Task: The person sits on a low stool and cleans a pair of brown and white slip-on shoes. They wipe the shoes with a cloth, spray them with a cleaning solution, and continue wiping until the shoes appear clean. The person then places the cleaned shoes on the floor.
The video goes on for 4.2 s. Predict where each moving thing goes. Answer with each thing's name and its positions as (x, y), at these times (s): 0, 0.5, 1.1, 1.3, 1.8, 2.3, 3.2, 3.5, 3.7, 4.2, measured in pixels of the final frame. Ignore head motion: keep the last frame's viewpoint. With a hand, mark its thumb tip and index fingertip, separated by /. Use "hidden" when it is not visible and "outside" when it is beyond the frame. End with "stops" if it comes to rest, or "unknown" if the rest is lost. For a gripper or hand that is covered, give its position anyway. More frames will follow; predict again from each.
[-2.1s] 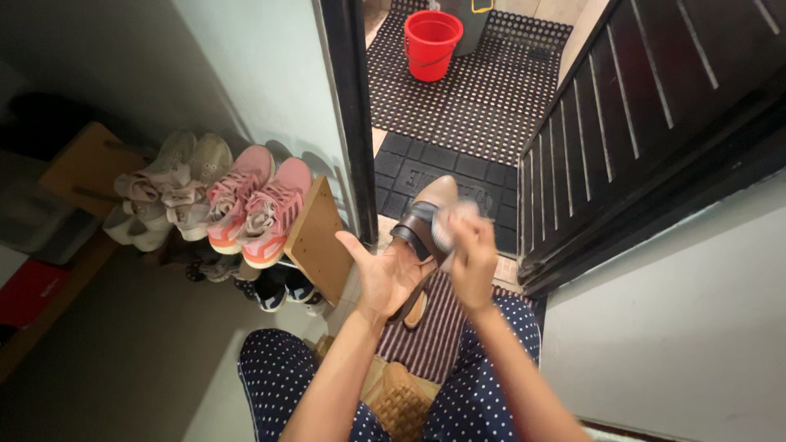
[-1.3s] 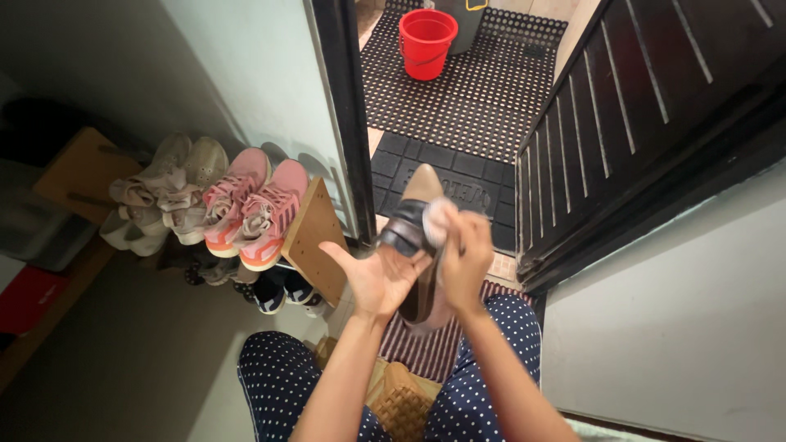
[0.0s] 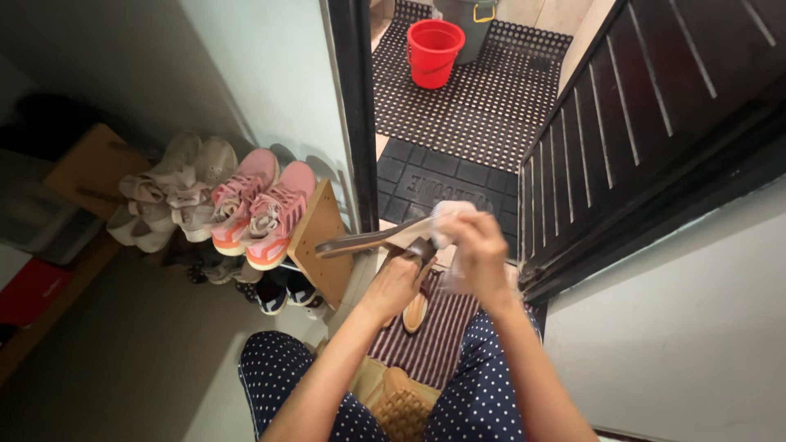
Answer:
beige pointed mule with dark straps: (399, 241) (390, 241) (401, 227) (400, 213) (414, 230) (409, 247) (392, 205) (392, 206) (387, 217) (389, 206)
pale pink cleaning cloth: (452, 228) (445, 218) (444, 254) (423, 235) (440, 215) (437, 222) (412, 275) (415, 264) (425, 294) (409, 242)
left hand: (427, 265)/(419, 267) (433, 260)/(423, 267) (382, 221)/(403, 215) (395, 209)/(418, 209) (433, 258)/(422, 239) (379, 222)/(379, 226) (364, 195)/(366, 195) (370, 205)/(371, 204) (355, 194)/(358, 196) (372, 202)/(374, 203)
right hand: (457, 232)/(443, 220) (443, 233)/(433, 225) (470, 228)/(465, 218) (425, 256)/(427, 227) (441, 235)/(442, 212) (429, 235)/(431, 217) (415, 278)/(409, 258) (419, 272)/(413, 249) (435, 276)/(430, 258) (409, 256)/(402, 233)

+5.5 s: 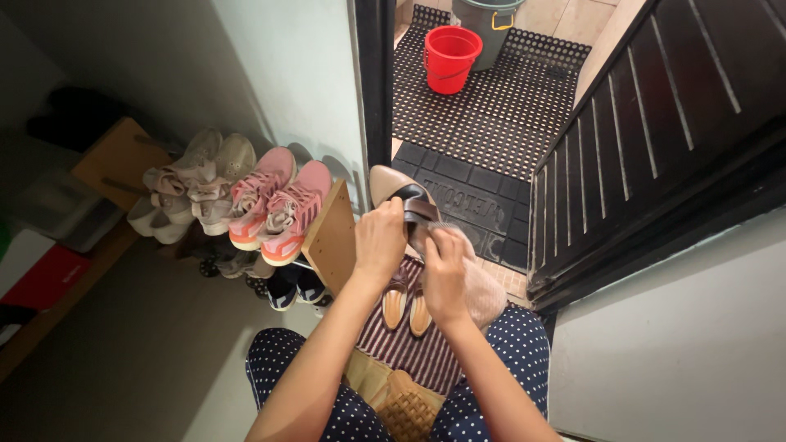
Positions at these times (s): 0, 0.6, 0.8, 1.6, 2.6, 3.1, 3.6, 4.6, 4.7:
beige pointed mule with dark straps: (414, 211) (414, 219) (416, 226) (409, 230) (425, 286) (436, 305) (447, 325) stops
pale pink cleaning cloth: (474, 276) (465, 247) (428, 192) (446, 257) (474, 330) (474, 298) (476, 323) (286, 239) (272, 246)
left hand: (396, 217)/(395, 217) (388, 213)/(394, 201) (390, 214)/(398, 194) (381, 219)/(383, 199) (405, 259)/(406, 259) (422, 293)/(412, 292) (425, 292)/(416, 292) (271, 270)/(260, 265) (275, 270)/(259, 261)
right hand: (430, 258)/(427, 237) (476, 210)/(474, 194) (443, 209)/(432, 193) (453, 271)/(448, 248) (432, 269)/(440, 263) (449, 297)/(448, 296) (473, 314)/(486, 310) (265, 222)/(271, 213) (238, 231)/(240, 220)

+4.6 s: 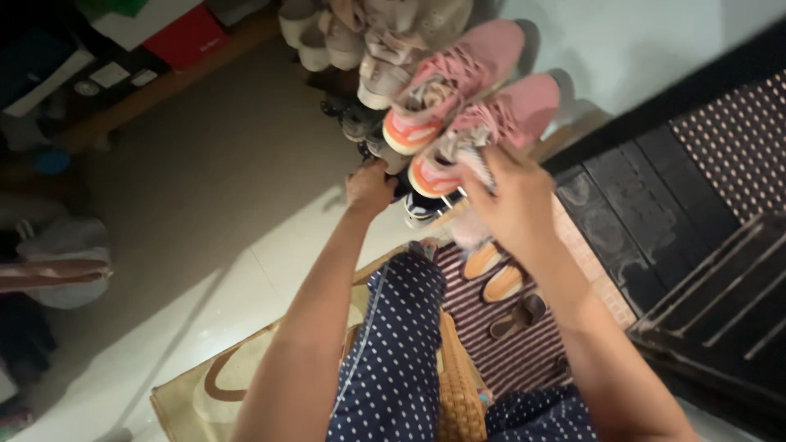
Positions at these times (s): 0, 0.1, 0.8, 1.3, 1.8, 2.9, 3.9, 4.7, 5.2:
pale pink cleaning cloth: (472, 203) (450, 201) (450, 184) (477, 189) (475, 333) (677, 370) (563, 397) (699, 419) outside
brown and white mule with black strap: hidden hidden (381, 179) (370, 194) (450, 204) (683, 276) (607, 309) (645, 307) (692, 347)
dark spray bottle: (579, 368) (579, 368) (579, 368) (579, 368) (579, 368) (579, 368) (573, 365) (700, 391) outside
left hand: (394, 183)/(385, 169) (396, 182)/(384, 162) (411, 177)/(400, 156) (352, 243)/(329, 218) (418, 284)/(382, 241) (659, 257)/(685, 271) (603, 298)/(602, 304) (654, 328)/(648, 316) (672, 365)/(682, 376)
right hand: (461, 165)/(473, 156) (420, 157)/(430, 142) (445, 157)/(456, 148) (477, 149)/(489, 142) (461, 239)/(490, 229) (713, 319)/(718, 323) (568, 380)/(580, 376) (721, 408)/(720, 413) outside

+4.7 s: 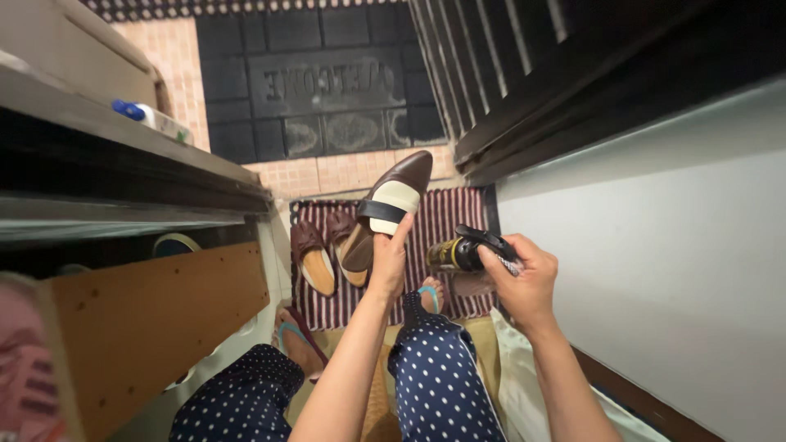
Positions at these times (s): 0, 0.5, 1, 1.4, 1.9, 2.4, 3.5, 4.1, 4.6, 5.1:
pale pink cleaning cloth: (481, 277) (487, 396) (502, 428) (569, 390) (554, 334) (544, 321) (532, 318) (525, 314) (511, 295) (471, 252)
brown and white mule with black strap: (389, 206) (422, 224) (434, 256) (428, 193) (430, 167) (424, 161) (425, 155) (438, 166) (433, 162) (412, 193)
dark spray bottle: (461, 253) (471, 330) (491, 362) (532, 322) (524, 268) (511, 261) (508, 264) (506, 264) (490, 249) (476, 224)
left hand: (408, 218)/(404, 203) (432, 251)/(444, 252) (457, 282)/(474, 257) (422, 208)/(439, 192) (424, 175)/(444, 162) (422, 171)/(450, 160) (414, 162)/(431, 149) (433, 171)/(452, 161) (423, 170)/(436, 159) (405, 196)/(411, 185)
right hand: (485, 248)/(491, 249) (477, 333)/(500, 312) (490, 343)/(485, 277) (514, 269)/(509, 237) (498, 209)/(501, 193) (482, 199)/(478, 183) (488, 200)/(487, 190) (481, 200)/(483, 193) (475, 198)/(477, 192) (469, 212)/(473, 202)

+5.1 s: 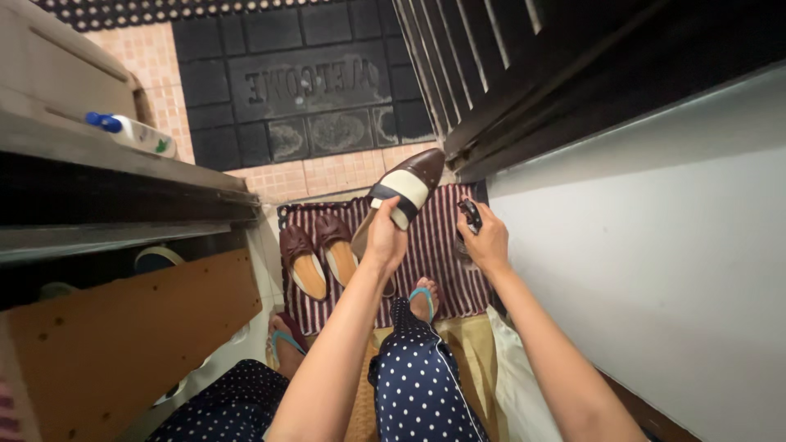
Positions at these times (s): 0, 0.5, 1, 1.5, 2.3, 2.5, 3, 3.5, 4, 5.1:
pale pink cleaning cloth: (464, 254) (461, 260) (472, 268) (484, 265) (541, 397) outside outside outside outside outside
brown and white mule with black strap: (402, 194) (394, 214) (395, 226) (375, 240) (315, 286) (306, 300) (279, 299) (290, 346) (305, 365) (271, 390)
left hand: (394, 198)/(401, 185) (385, 220)/(392, 211) (385, 234)/(395, 225) (363, 252)/(375, 234) (303, 304)/(323, 277) (294, 317)/(319, 287) (267, 328)/(302, 286) (293, 348)/(320, 321) (355, 394)/(354, 332) (326, 420)/(322, 357)
right hand: (461, 214)/(465, 203) (470, 225)/(475, 215) (464, 247)/(499, 229) (507, 271)/(513, 256) (648, 358)/(593, 327) outside/(604, 438) outside outside (346, 438)/outside (359, 421)/(336, 430)

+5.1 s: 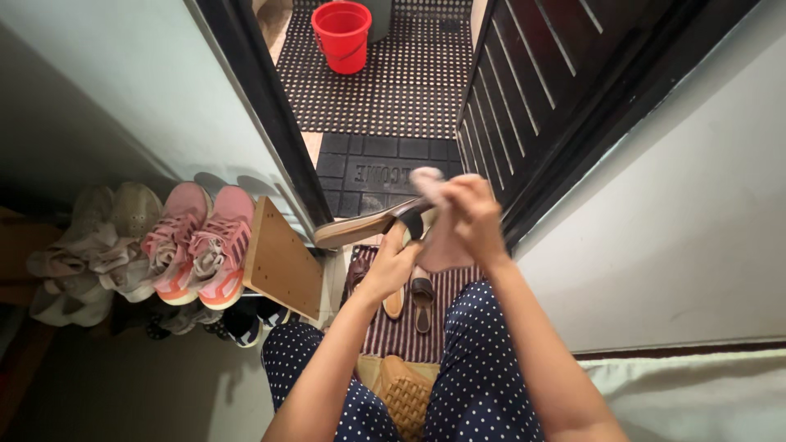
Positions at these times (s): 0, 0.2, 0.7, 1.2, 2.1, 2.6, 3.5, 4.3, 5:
pale pink cleaning cloth: (440, 227) (434, 199) (438, 208) (434, 211) (400, 260) (408, 257) (435, 214) (473, 168) (558, 173)
brown and white mule with black strap: (395, 222) (390, 223) (391, 232) (401, 225) (401, 217) (402, 214) (403, 202) (438, 185) (513, 178)
left hand: (415, 245)/(421, 211) (423, 240)/(423, 205) (422, 242)/(423, 208) (401, 228)/(406, 202) (332, 222)/(399, 204) (317, 226)/(404, 203) (324, 217)/(405, 197) (400, 178)/(447, 167) (467, 160)/(519, 160)
right hand: (447, 198)/(444, 184) (434, 213)/(431, 198) (431, 217)/(428, 205) (440, 195)/(439, 182) (409, 251)/(401, 237) (419, 244)/(410, 231) (416, 224)/(408, 213) (478, 186)/(480, 174) (565, 184)/(570, 166)

